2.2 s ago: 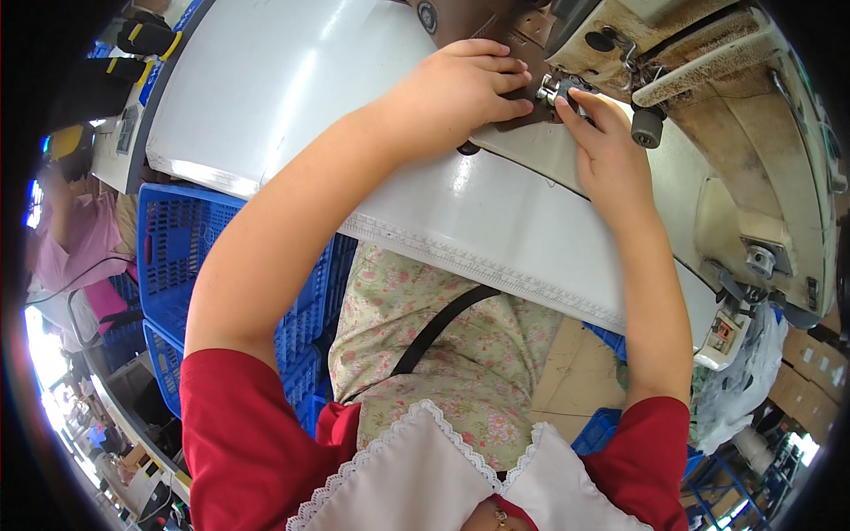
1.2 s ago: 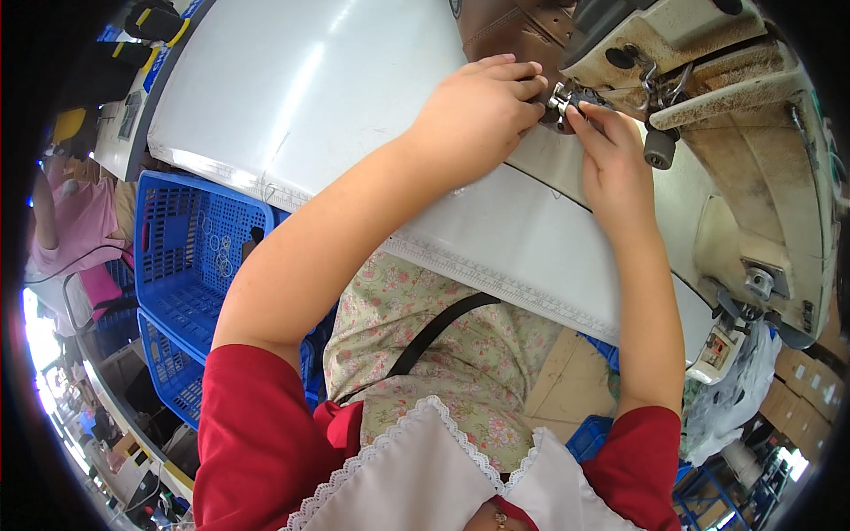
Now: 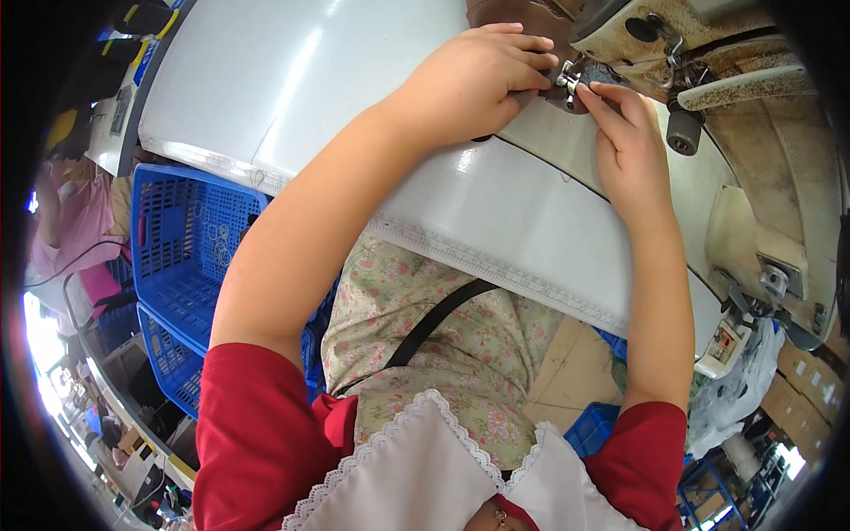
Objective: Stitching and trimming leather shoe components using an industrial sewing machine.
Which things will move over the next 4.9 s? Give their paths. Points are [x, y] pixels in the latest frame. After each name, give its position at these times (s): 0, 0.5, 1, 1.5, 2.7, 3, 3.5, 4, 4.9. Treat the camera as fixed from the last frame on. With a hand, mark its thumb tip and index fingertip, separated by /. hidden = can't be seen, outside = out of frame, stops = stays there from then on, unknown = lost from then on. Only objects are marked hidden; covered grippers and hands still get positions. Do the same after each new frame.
brown leather shoe upper: [525, 19] [526, 10] [522, 2] outside outside outside [512, 7] [497, 55] [419, 4]
gray sewing machine handwheel: hidden hidden hidden [804, 338] [804, 338] [804, 338] [804, 338] [802, 317] [819, 347]
left hand: [523, 88]/[548, 85] [523, 77]/[549, 77] [516, 74]/[541, 71] [513, 81]/[544, 76] [512, 87]/[540, 80] [509, 86]/[538, 78] [491, 42]/[536, 39] [478, 44]/[510, 42] [476, 88]/[516, 49]
right hand: [608, 124]/[582, 92] [604, 125]/[580, 89] [602, 125]/[578, 86] [590, 123]/[578, 91] [599, 132]/[577, 88] [598, 132]/[582, 86] [793, 355]/[794, 345] [829, 255]/[818, 264] [714, 344]/[720, 341]

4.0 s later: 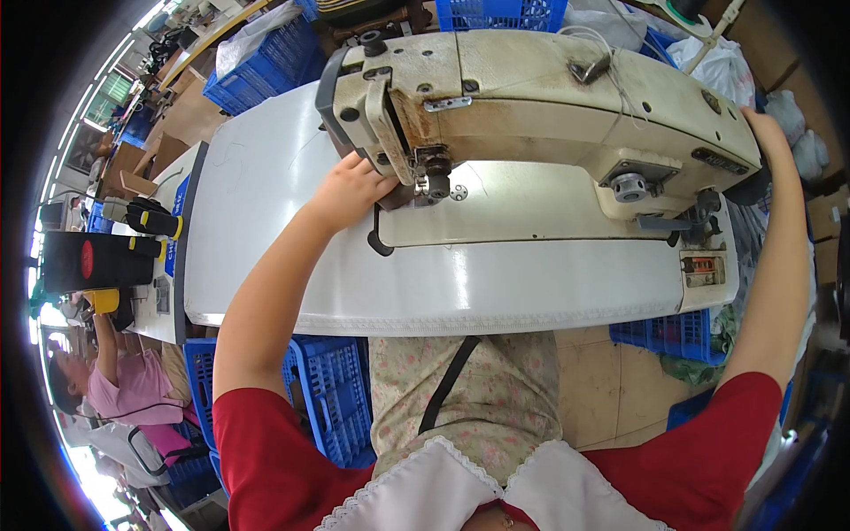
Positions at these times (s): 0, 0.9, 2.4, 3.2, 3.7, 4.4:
brown leather shoe upper: [390, 190] [326, 187] [307, 178] [275, 206] [269, 212] [262, 213]
orange-handled thread snips: [701, 267] [704, 276] [430, 256] [348, 228] [341, 216] [332, 211]
left hand: [375, 191]/[393, 176] [385, 220]/[394, 182] [365, 226]/[364, 189] [319, 261]/[321, 224] [309, 273]/[312, 237] [305, 272]/[306, 237]
right hand: [740, 100]/[744, 118] [703, 275]/[705, 268] [399, 243]/[397, 215] [374, 234]/[353, 215] [335, 234]/[343, 205] [323, 230]/[335, 206]

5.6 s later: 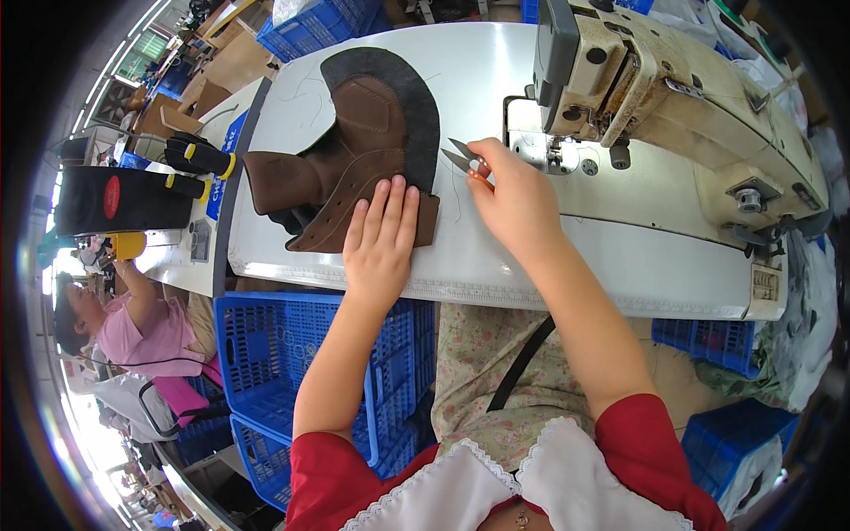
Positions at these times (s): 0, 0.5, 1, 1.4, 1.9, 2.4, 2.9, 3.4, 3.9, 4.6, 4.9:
brown leather shoe upper: [348, 157] [292, 192] [267, 203] [284, 200] [354, 229] [293, 359] stops
brown leather shoe upper: hidden hidden hidden hidden hidden hidden [498, 454] [509, 446] [390, 525] [518, 320] [534, 319]
orange-handled thread snips: [469, 162] [440, 186] [396, 227] [401, 231] [500, 218] [505, 150] [521, 86] [534, 131] [538, 219] [754, 280] [764, 288]
left hand: [396, 227]/[409, 189] [374, 271]/[368, 253] [358, 294]/[344, 276] [382, 276]/[371, 266] [372, 326]/[380, 303] [355, 475]/[350, 470] [491, 459]/[488, 473] [502, 451]/[501, 461] outside [450, 329]/[434, 309] [488, 336]/[464, 313]
right hand: [474, 176]/[476, 153] [461, 213]/[451, 185] [435, 278]/[416, 226] [412, 280]/[393, 228] [506, 224]/[503, 184] [507, 158]/[506, 131] [514, 93]/[513, 74] [533, 142]/[528, 110] [543, 218]/[526, 190] [754, 287]/[757, 265] [689, 342]/[685, 293]

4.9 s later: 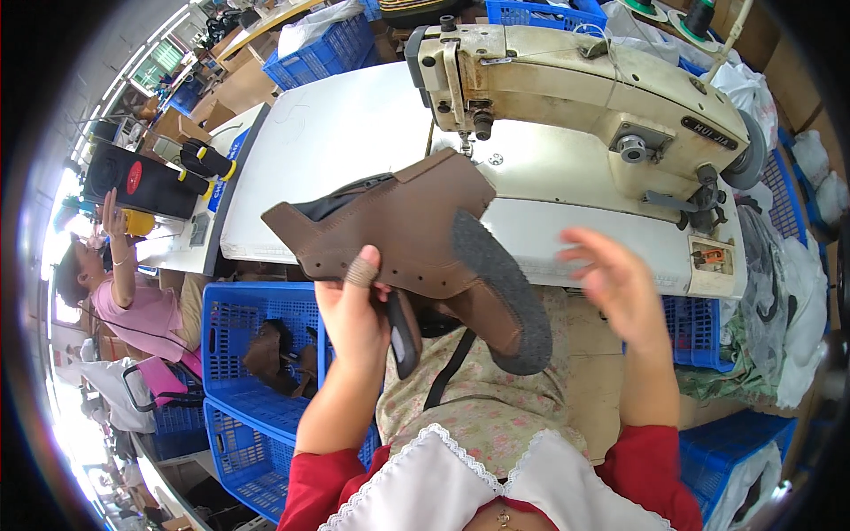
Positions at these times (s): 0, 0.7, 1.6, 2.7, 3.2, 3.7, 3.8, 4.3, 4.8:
brown leather shoe upper: [412, 246] [410, 285] [437, 326] [440, 348] [443, 350] [451, 262] [456, 259] [446, 234] [447, 231]
left hand: [370, 249]/[361, 239] [310, 228]/[301, 201] [403, 298]/[406, 254] [461, 312]/[444, 278] [480, 319]/[453, 285] [443, 203]/[407, 204] [447, 198]/[411, 200] [428, 173]/[403, 178] [435, 200]/[403, 226]
right hand: [579, 277]/[570, 235] [481, 279]/[452, 265] [488, 289]/[464, 285] [412, 329]/[408, 318] [393, 294]/[392, 286] [528, 221]/[514, 211] [523, 219]/[524, 184] [472, 225]/[468, 197] [467, 230]/[462, 209]

